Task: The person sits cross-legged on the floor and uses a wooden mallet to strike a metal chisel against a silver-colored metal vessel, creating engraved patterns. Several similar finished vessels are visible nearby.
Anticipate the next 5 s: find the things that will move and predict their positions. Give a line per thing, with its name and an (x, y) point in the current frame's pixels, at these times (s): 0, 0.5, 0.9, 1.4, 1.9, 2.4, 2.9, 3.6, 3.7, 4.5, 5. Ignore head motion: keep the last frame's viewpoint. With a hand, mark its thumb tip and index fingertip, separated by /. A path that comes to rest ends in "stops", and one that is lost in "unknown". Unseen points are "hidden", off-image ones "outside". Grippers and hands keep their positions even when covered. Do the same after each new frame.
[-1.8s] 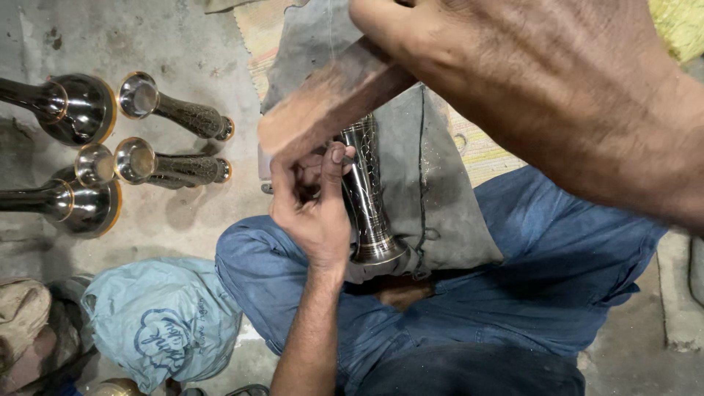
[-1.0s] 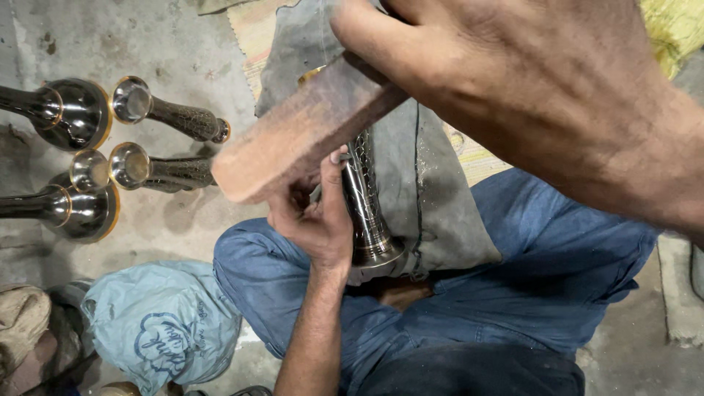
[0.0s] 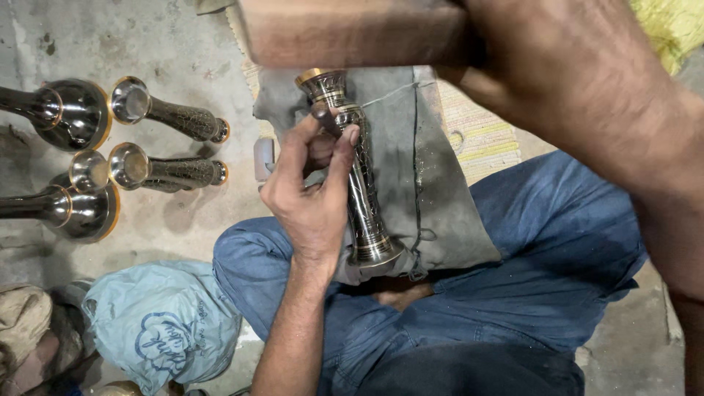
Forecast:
wooden block mallet: (407, 31) (352, 57) (316, 78) (492, 75) (473, 86) (399, 1) (337, 42) (285, 76) (299, 75) (320, 57) (315, 36)
metal chisel: (331, 123) (289, 166) (301, 127) (367, 116) (353, 115) (330, 110) (320, 125) (305, 144) (311, 143) (316, 128) (327, 108)
left hand: (349, 137)/(325, 122) (301, 162)/(277, 146) (320, 134)/(298, 103) (360, 137)/(368, 94) (353, 137)/(356, 100) (339, 131)/(324, 96) (326, 131)/(306, 103) (320, 139)/(302, 137) (320, 135)/(301, 136) (329, 130)/(312, 119) (344, 124)/(321, 95)
right hand: (447, 43)/(443, 9) (344, 125)/(359, 36) (329, 124)/(341, 51) (478, 83)/(496, 43) (493, 71)/(505, 50) (433, 41)/outside (391, 33)/outside (379, 39)/(398, 13) (381, 38)/(402, 13) (404, 31)/(431, 15) (428, 22)/(456, 14)

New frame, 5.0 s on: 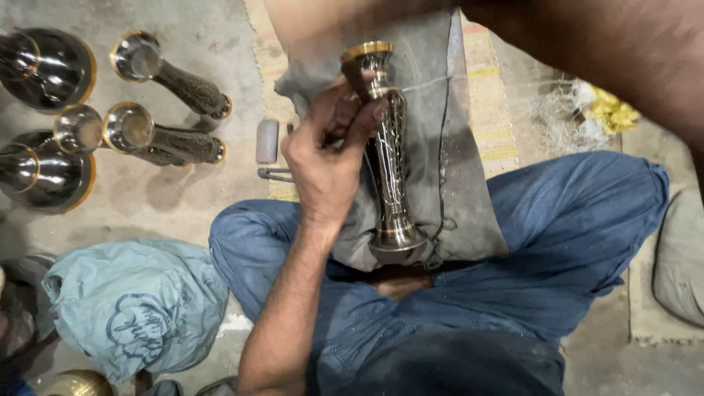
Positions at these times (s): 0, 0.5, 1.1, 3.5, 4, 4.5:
wooden block mallet: (357, 17) (477, 17) (512, 117) hidden outside (418, 4)
metal chisel: (361, 90) (367, 79) (418, 118) (345, 100) (350, 85) (371, 75)
left hand: (375, 109)/(358, 76) (378, 100)/(368, 61) (411, 132)/(438, 97) (356, 102)/(339, 102) (367, 103)/(352, 81) (382, 100)/(362, 64)
right hand: (473, 19)/(500, 15) (509, 47)/outside (521, 90)/(546, 88) unknown

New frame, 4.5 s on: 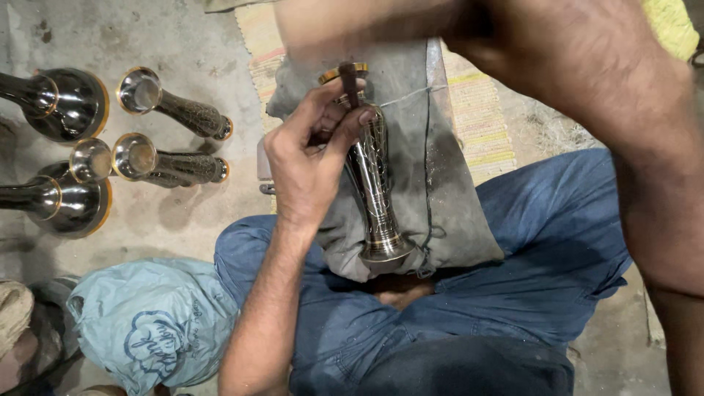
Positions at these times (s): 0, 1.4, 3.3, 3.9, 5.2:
wooden block mallet: (391, 22) (513, 88) (408, 24) (441, 50) (443, 25)
metal chisel: (352, 92) (405, 114) (362, 91) (379, 98) (362, 84)
left hand: (364, 115)/(343, 83) (387, 133)/(403, 97) (372, 105)/(361, 82) (381, 116)/(375, 78) (369, 110)/(355, 72)
right hand: (456, 35)/(471, 9) (499, 99)/(518, 90) (473, 30)/(503, 9) (454, 54)/(466, 30) (471, 50)/(473, 2)

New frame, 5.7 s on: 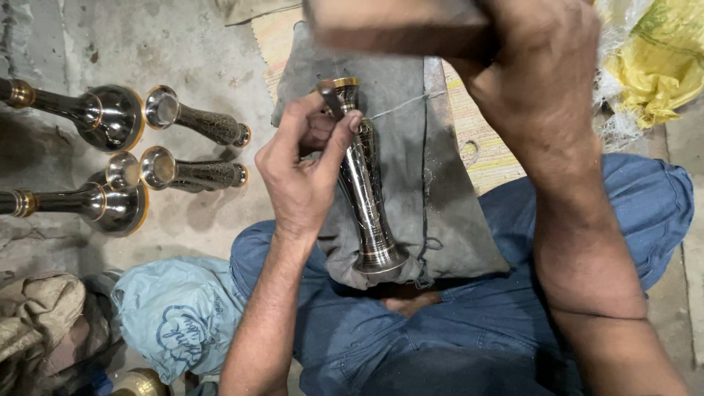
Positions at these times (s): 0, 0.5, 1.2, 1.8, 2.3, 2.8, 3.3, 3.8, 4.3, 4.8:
wooden block mallet: (424, 26) (435, 27) (410, 50) (372, 94) (372, 90) (412, 45) (429, 31) (431, 54) (450, 34) (425, 51)
metal chisel: (338, 110) (358, 93) (262, 118) (301, 132) (294, 140) (264, 148) (368, 91) (368, 97) (374, 101) (369, 109)
left hand: (351, 123)/(330, 99) (365, 116)/(347, 84) (268, 113)/(259, 93) (309, 131)/(296, 118) (303, 128)/(295, 123) (280, 138)/(262, 128) (375, 120)/(367, 79) (374, 122)/(368, 90) (375, 128)/(370, 90) (368, 142)/(360, 103)
right hand: (462, 44)/outside (458, 56)/(460, 16) (401, 100)/(419, 41) (371, 160)/(375, 71) (370, 160)/(380, 72) (405, 102)/(422, 54) (453, 47)/(460, 16) (447, 56)/(461, 37) (442, 66)/(460, 35) (442, 75)/(457, 53)

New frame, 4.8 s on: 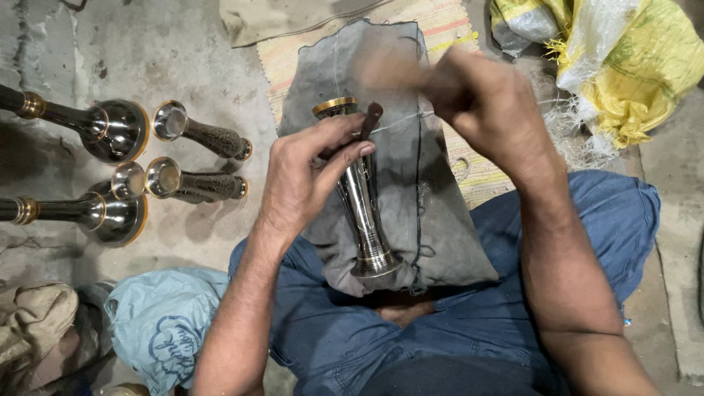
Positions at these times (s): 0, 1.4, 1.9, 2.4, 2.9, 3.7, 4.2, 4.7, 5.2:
wooden block mallet: (418, 75) (328, 114) (320, 125) (350, 137) (389, 140) (414, 53) (485, 42) (460, 68) (406, 69)
metal chisel: (367, 125) (315, 179) (326, 171) (337, 178) (343, 158) (354, 120) (376, 120) (372, 119) (336, 119)
left hand: (366, 155)/(359, 120) (330, 179)/(308, 171) (343, 177)/(327, 172) (352, 180)/(328, 170) (355, 189)/(338, 190) (368, 133)/(352, 93) (374, 145)/(380, 105) (372, 146)/(372, 102) (352, 127)/(335, 101)
right hand: (434, 96)/(447, 77) (341, 141)/(350, 84) (366, 74)/(353, 67) (386, 99)/(393, 87) (434, 112)/(429, 96) (397, 103)/(426, 57) (446, 55)/(469, 43) (442, 66)/(464, 55) (440, 77)/(450, 56)

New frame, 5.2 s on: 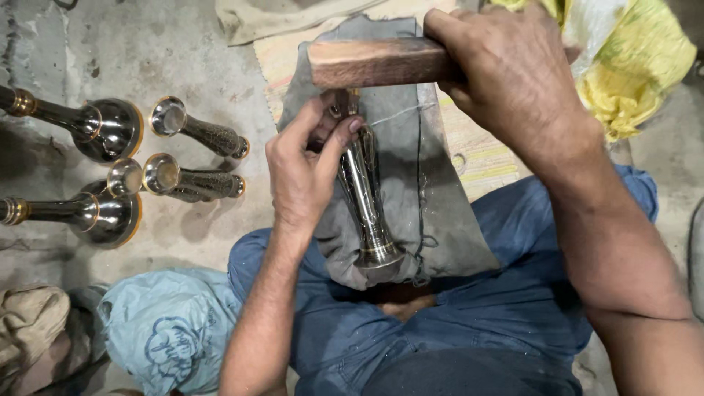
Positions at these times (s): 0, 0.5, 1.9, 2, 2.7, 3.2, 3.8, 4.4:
wooden block mallet: (407, 62) (386, 56) (467, 138) (513, 122) (462, 107) (399, 28) (391, 52) (512, 112)
metal chisel: (339, 112) (334, 110) (402, 135) (401, 138) (374, 125) (328, 118) (351, 119) (394, 134)
left hand: (355, 120)/(338, 94) (351, 125)/(331, 103) (393, 152)/(406, 123) (391, 157)/(402, 126) (374, 145)/(376, 110) (343, 135)/(333, 109) (359, 137)/(346, 106) (385, 154)/(393, 120)
right hand: (441, 70)/(451, 48) (420, 57)/(434, 35) (467, 142)/(484, 135) (479, 136)/(504, 125) (490, 114)/(504, 105) (423, 55)/(445, 27) (441, 63)/(437, 28) (484, 136)/(509, 116)

